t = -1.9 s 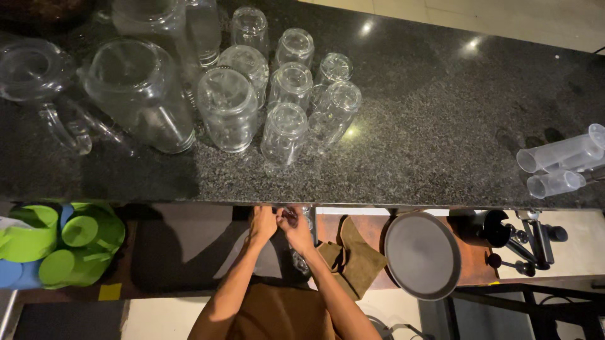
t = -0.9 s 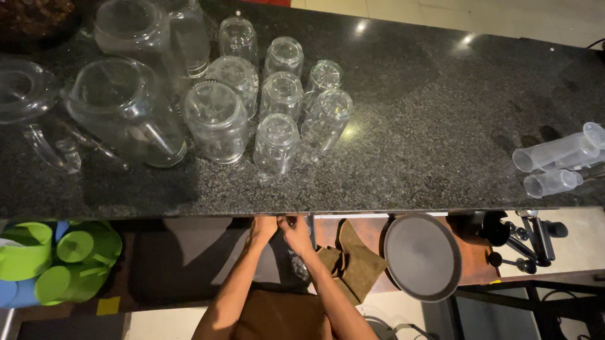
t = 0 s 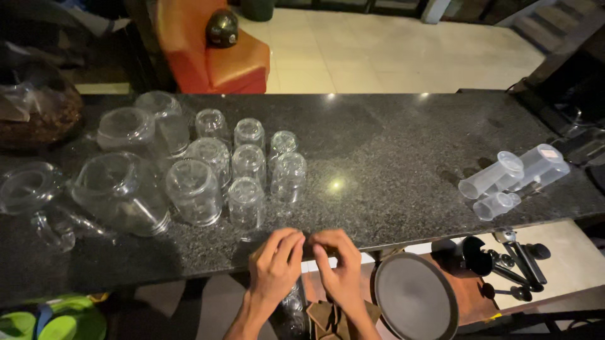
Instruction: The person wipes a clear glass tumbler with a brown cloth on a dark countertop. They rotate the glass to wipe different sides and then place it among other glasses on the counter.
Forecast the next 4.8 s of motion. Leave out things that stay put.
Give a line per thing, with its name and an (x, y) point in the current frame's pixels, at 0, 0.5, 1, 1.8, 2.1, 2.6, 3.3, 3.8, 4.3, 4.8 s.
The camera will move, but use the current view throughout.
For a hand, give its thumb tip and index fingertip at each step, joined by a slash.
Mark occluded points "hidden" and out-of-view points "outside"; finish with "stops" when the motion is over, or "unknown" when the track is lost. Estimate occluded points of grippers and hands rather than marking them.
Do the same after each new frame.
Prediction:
clear glass tumbler: (288, 178) (288, 178) (289, 179) (339, 275) (345, 307) (322, 311) (346, 322) (374, 317) (384, 313) (400, 307)
brown cloth: (329, 320) (329, 320) (329, 320) (329, 320) (329, 320) (357, 294) (367, 323) (424, 302) (433, 314) (444, 320)
left hand: (301, 238)/(299, 233) (295, 225)/(283, 195) (295, 226)/(290, 202) (342, 301)/(330, 250) (345, 333)/(337, 280) (323, 327)/(319, 287) (349, 335)/(343, 299) (383, 330)/(368, 294) (394, 330)/(388, 298) (415, 315)/(407, 291)
right hand: (315, 247)/(316, 239) (285, 192)/(310, 161) (281, 189)/(306, 161) (337, 295)/(361, 257) (352, 330)/(373, 291) (345, 317)/(357, 294) (372, 324)/(371, 323) (416, 328)/(413, 318) (430, 336)/(418, 315) outside/(425, 328)

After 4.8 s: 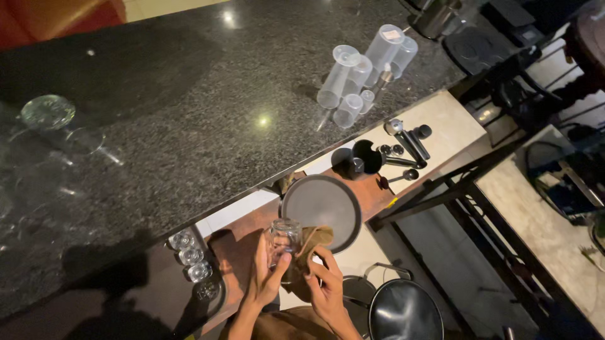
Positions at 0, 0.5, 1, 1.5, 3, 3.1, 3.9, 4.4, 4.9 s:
clear glass tumbler: (285, 246) (297, 244) (286, 234) (281, 241) (273, 239) (274, 242) (272, 246) (265, 247) (259, 252)
brown cloth: (310, 250) (317, 217) (309, 219) (301, 209) (297, 237) (295, 233) (284, 241) (273, 242) (249, 264)
left hand: (288, 254)/(282, 230) (298, 251)/(294, 222) (290, 241)/(286, 219) (282, 246)/(283, 228) (278, 247)/(272, 222) (278, 251)/(274, 224) (279, 253)/(269, 224) (267, 253)/(263, 230) (264, 262)/(253, 229)
right hand: (307, 271)/(304, 260) (315, 247)/(316, 230) (298, 267)/(299, 249) (295, 252)/(301, 236) (282, 273)/(289, 256) (284, 271)/(289, 252) (287, 268)/(294, 250) (277, 274)/(281, 251) (278, 261)/(282, 243)

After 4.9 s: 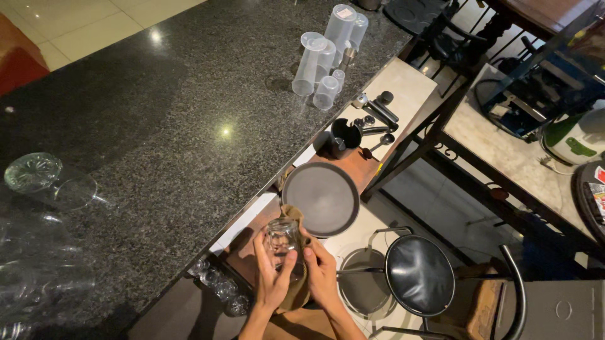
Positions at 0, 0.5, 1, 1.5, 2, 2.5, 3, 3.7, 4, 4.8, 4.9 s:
clear glass tumbler: (284, 246) (281, 244) (284, 250) (273, 242) (280, 251) (276, 244) (292, 254) (278, 245) (288, 253) (271, 245) (272, 246)
brown cloth: (300, 250) (304, 234) (300, 259) (298, 235) (298, 243) (303, 236) (306, 233) (307, 244) (304, 231) (301, 245) (301, 245)
left hand: (293, 253)/(270, 227) (287, 250)/(271, 229) (297, 262)/(274, 233) (284, 251)/(257, 228) (286, 261)/(268, 232) (283, 251)/(262, 229) (295, 266)/(284, 238) (284, 250)/(271, 228) (289, 259)/(278, 234) (271, 249)/(254, 229) (274, 249)/(255, 229)
right hand: (304, 249)/(301, 231) (301, 267)/(299, 247) (304, 247)/(302, 228) (298, 265)/(295, 249) (300, 252)/(303, 234) (306, 272)/(301, 248) (313, 250)/(310, 233) (309, 271)/(299, 254) (310, 249)/(302, 233) (306, 276)/(295, 258) (306, 273)/(294, 256)

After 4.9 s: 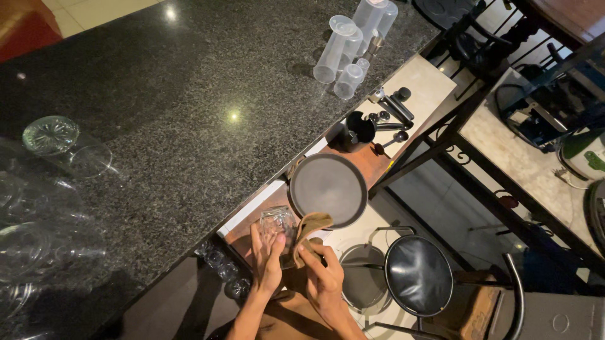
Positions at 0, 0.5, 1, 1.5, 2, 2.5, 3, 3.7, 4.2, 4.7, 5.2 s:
clear glass tumbler: (278, 234) (288, 240) (281, 233) (291, 241) (291, 241) (287, 237) (296, 243) (299, 246) (296, 238) (305, 242) (304, 222)
brown cloth: (308, 235) (307, 223) (311, 236) (313, 230) (314, 228) (315, 234) (315, 224) (320, 230) (321, 234) (328, 217) (330, 214)
left hand: (280, 237)/(262, 216) (288, 242)/(279, 222) (282, 234)/(265, 215) (291, 244)/(281, 226) (302, 252)/(278, 220) (296, 248)/(273, 217) (298, 250)/(292, 225) (300, 253)/(285, 225) (293, 243)/(285, 223) (304, 246)/(301, 225) (309, 223)/(300, 208)
right hand: (311, 263)/(301, 244) (312, 242)/(305, 223) (314, 264)/(305, 248) (317, 255)/(311, 237) (318, 252)/(313, 233) (317, 263)/(311, 247) (319, 252)/(315, 233) (322, 258)/(318, 238) (319, 265)/(315, 246) (330, 246)/(325, 227) (333, 242)/(327, 228)

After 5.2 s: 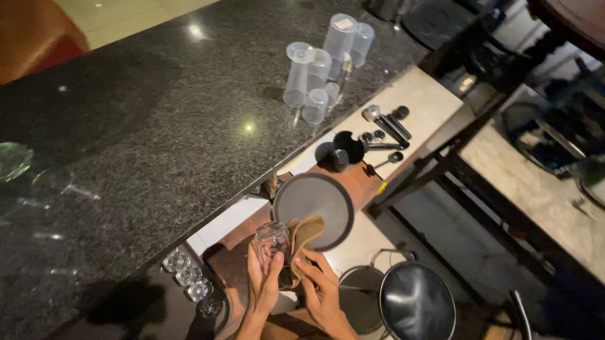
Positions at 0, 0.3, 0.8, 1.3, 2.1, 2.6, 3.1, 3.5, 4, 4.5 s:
clear glass tumbler: (275, 250) (277, 254) (276, 266) (280, 268) (256, 258) (248, 254) (248, 259) (240, 259) (260, 256) (272, 255)
brown cloth: (303, 243) (297, 232) (285, 238) (293, 244) (280, 241) (269, 232) (256, 229) (268, 240) (278, 231) (288, 229)
left hand: (279, 252)/(273, 236) (279, 256)/(269, 238) (274, 266)/(249, 253) (278, 273)/(262, 263) (257, 269)/(242, 259) (244, 254)/(231, 245) (252, 256)/(237, 244) (242, 262)/(222, 255) (273, 255)/(250, 253) (274, 250)/(258, 244)
right hand: (305, 274)/(298, 259) (305, 261)/(295, 248) (299, 257)/(288, 244) (307, 262)/(294, 253) (287, 261)/(280, 253) (274, 251)/(267, 246) (270, 245)/(261, 236) (275, 262)/(267, 253) (288, 249)/(278, 238) (299, 249)/(287, 237)

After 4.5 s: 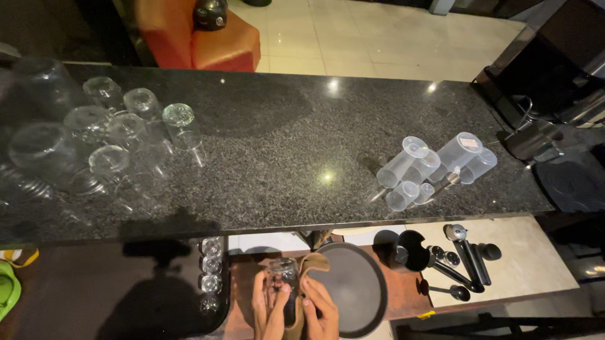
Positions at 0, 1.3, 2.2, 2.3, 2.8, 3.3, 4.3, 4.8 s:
clear glass tumbler: (283, 287) (226, 282) (216, 285) (212, 282) (206, 281) (203, 285) stops
brown cloth: (309, 276) (251, 286) (233, 293) (227, 298) (230, 285) (222, 296) (221, 284) (228, 290)
left hand: (286, 284)/(279, 269) (222, 280)/(223, 260) (212, 281)/(216, 261) (207, 277)/(212, 260) (202, 279)/(208, 262) (210, 285)/(204, 265) stops
right hand: (306, 299)/(304, 281) (242, 309)/(241, 291) (236, 292)/(239, 272) (232, 298)/(234, 277) (224, 307)/(224, 289) (227, 293)/(229, 275) (220, 301)/(221, 282) (223, 316)/(220, 299)

